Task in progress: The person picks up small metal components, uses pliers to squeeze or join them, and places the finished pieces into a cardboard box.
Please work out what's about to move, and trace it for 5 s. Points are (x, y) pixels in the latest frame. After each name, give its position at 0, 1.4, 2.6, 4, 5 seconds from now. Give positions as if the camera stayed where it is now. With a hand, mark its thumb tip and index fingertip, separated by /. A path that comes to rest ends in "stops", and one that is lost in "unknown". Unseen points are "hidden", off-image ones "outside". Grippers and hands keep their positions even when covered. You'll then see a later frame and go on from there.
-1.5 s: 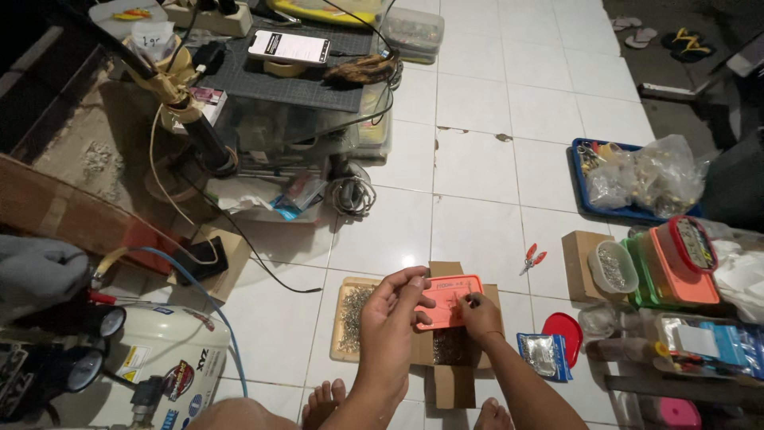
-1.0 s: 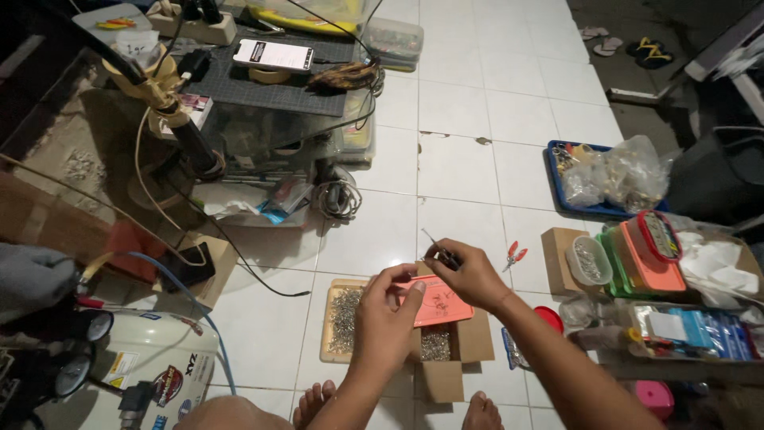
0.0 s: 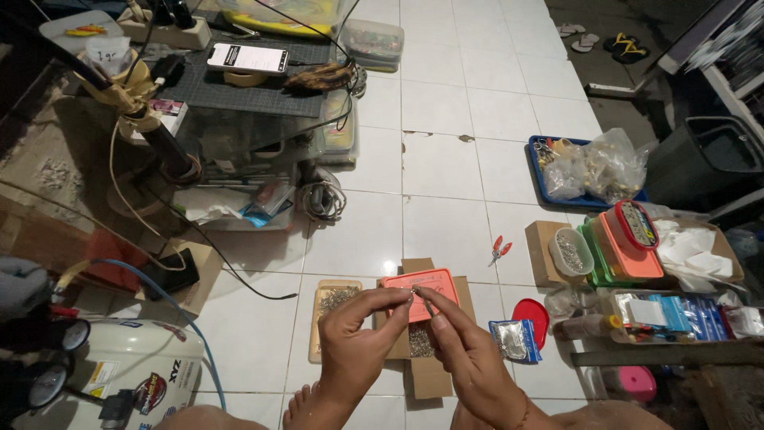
black-handled pliers: (432, 313) (431, 319) (447, 305) hidden hidden
left hand: (407, 304)/(408, 295) (407, 297)/(408, 293) (396, 292)/(401, 286) (394, 299)/(392, 296) (387, 298)/(386, 289)
right hand: (438, 318)/(417, 289) (437, 308)/(419, 330) (444, 311)/(434, 314) (414, 314)/(421, 322) (423, 300)/(427, 311)

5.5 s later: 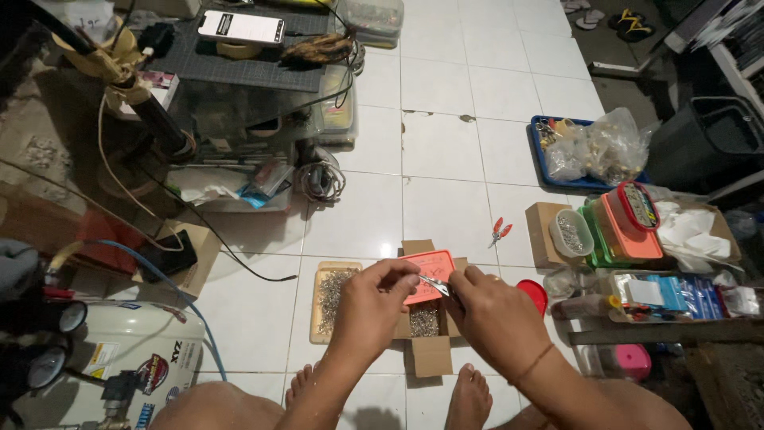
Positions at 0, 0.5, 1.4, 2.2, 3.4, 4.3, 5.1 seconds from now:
black-handled pliers: (444, 290) (451, 293) (450, 319) (449, 314) (454, 261) (444, 211) (447, 289)
small metal swivel: (420, 276) (426, 267) (434, 267) (437, 272) hidden hidden (415, 266)
left hand: (414, 279)/(421, 276) (423, 272)/(423, 266) (429, 274)/(429, 265) (433, 275)/(435, 272) (399, 253)/(403, 242) (390, 249)/(388, 238) (415, 270)/(412, 259)
right hand: (446, 297)/(457, 290) (441, 301)/(443, 294) (446, 283)/(431, 325) (453, 283)/(429, 326) (446, 268)/(448, 265) (420, 220)/(420, 221) (454, 289)/(433, 262)

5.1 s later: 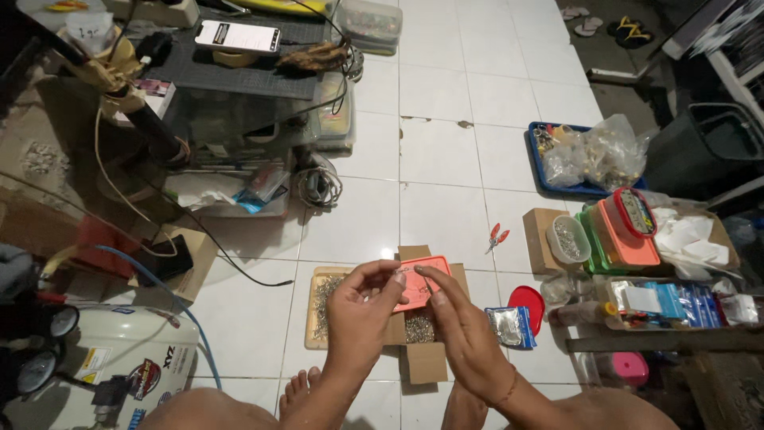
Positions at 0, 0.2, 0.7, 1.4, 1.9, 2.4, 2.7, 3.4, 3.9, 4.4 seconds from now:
black-handled pliers: (433, 296) (427, 297) (423, 297) (418, 293) (415, 289) (414, 292) (414, 292) (414, 294) (428, 310) (445, 289)
left hand: (401, 276)/(399, 265) (404, 278)/(404, 270) (402, 280)/(397, 272) (400, 278)/(397, 269) (393, 284)/(401, 280) (394, 285)/(400, 276) (394, 285)/(402, 283) (398, 281)/(396, 276) (378, 272)/(384, 268) (361, 277)/(359, 265)
right hand: (440, 296)/(420, 269) (430, 298)/(413, 273) (426, 299)/(405, 271) (427, 290)/(420, 319) (418, 300)/(419, 302) (422, 295)/(423, 321) (419, 301)/(415, 313) (421, 298)/(418, 319) (433, 283)/(414, 310) (441, 266)/(431, 291)

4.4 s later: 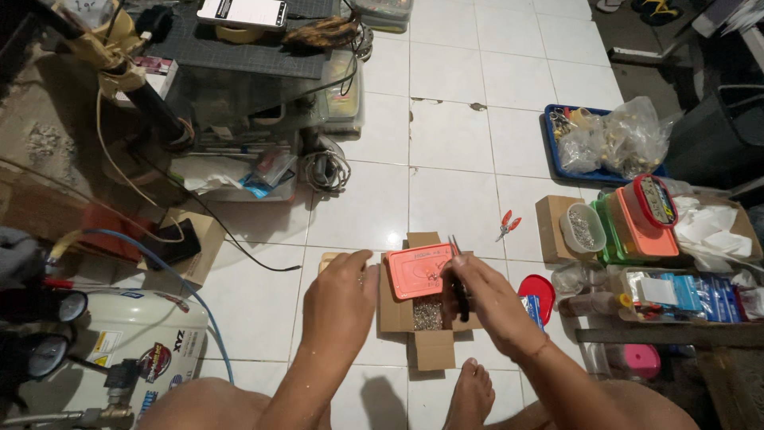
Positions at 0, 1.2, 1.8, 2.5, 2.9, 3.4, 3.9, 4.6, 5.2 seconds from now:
black-handled pliers: (460, 282) hidden hidden (451, 316) (447, 311) (446, 315) (453, 317) (473, 242) (440, 269)
left hand: (372, 268)/(370, 255) (390, 268)/(389, 258) (388, 265)/(389, 254) (428, 275)/(428, 264) (426, 272)/(430, 267) (432, 279)/(431, 271) (433, 280)/(436, 277) (398, 251)/(399, 239) (394, 246)/(397, 236)
right hand: (456, 258)/(444, 284) (413, 306)/(414, 295) (406, 290)/(411, 287) (447, 283)/(432, 327) (452, 287)/(435, 330) (452, 289)/(431, 329) (454, 288)/(431, 336) (458, 239)/(470, 265) (435, 273)/(438, 278)

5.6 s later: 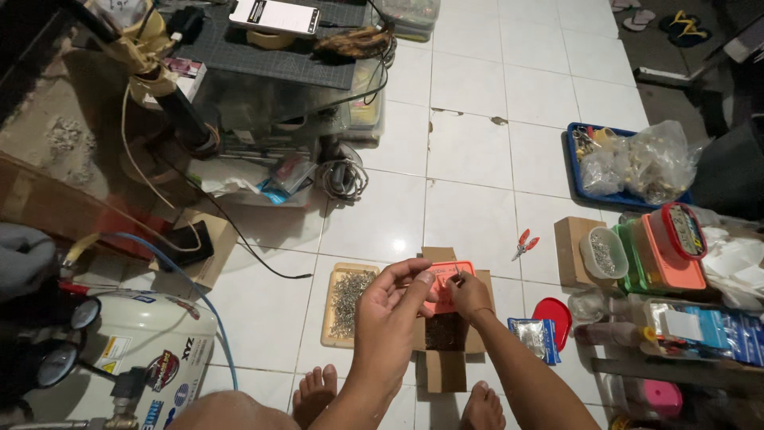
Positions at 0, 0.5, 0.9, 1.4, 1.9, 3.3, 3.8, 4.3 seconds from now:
black-handled pliers: (458, 279) (459, 267) (479, 245) (523, 300) (529, 314) (473, 320) stops
small metal swivel: hidden hidden hidden (460, 300) (479, 321) (453, 298) (451, 296) (458, 295)
left hand: (429, 275)/(433, 264) (425, 276)/(427, 264) (433, 276)/(427, 260) (455, 304)/(451, 294) (475, 325)/(462, 314) (453, 307)/(450, 299) (453, 307)/(446, 296) (458, 306)/(454, 296)
right hand: (449, 280)/(450, 285) (445, 270)/(448, 279) (450, 254)/(449, 263) (487, 309)/(482, 312) (492, 317)/(486, 322) (481, 330)/(458, 298) (477, 334)/(457, 295) (480, 328)/(456, 291)

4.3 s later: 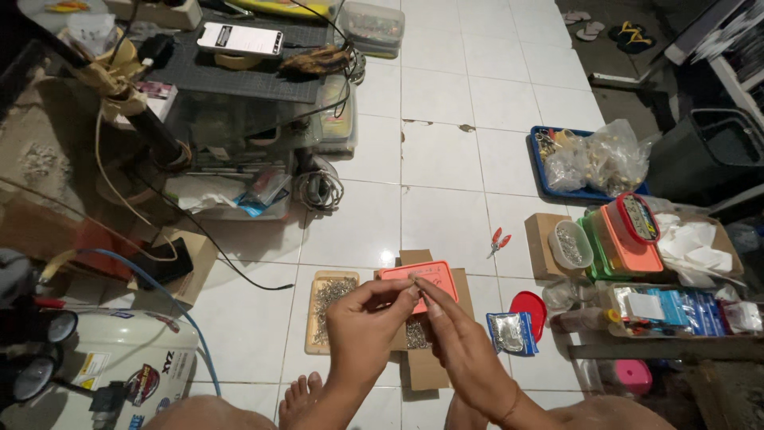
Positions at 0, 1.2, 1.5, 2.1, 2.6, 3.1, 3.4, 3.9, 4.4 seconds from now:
black-handled pliers: (426, 301) (417, 298) (425, 322) (439, 290) (448, 281) hidden hidden hidden hidden
left hand: (413, 291)/(410, 282) (399, 298)/(404, 289) (406, 290)/(403, 284) (363, 293)/(373, 290) (370, 282)/(367, 276) (382, 284)/(379, 277) (383, 289)/(381, 282) stops
right hand: (434, 309)/(413, 279) (424, 311)/(421, 314) (427, 298)/(415, 330) (441, 290)/(435, 315) (436, 283)/(436, 297) (409, 299)/(412, 306) (414, 322)/(418, 324) (414, 333)/(413, 312) (395, 324)/(406, 324)

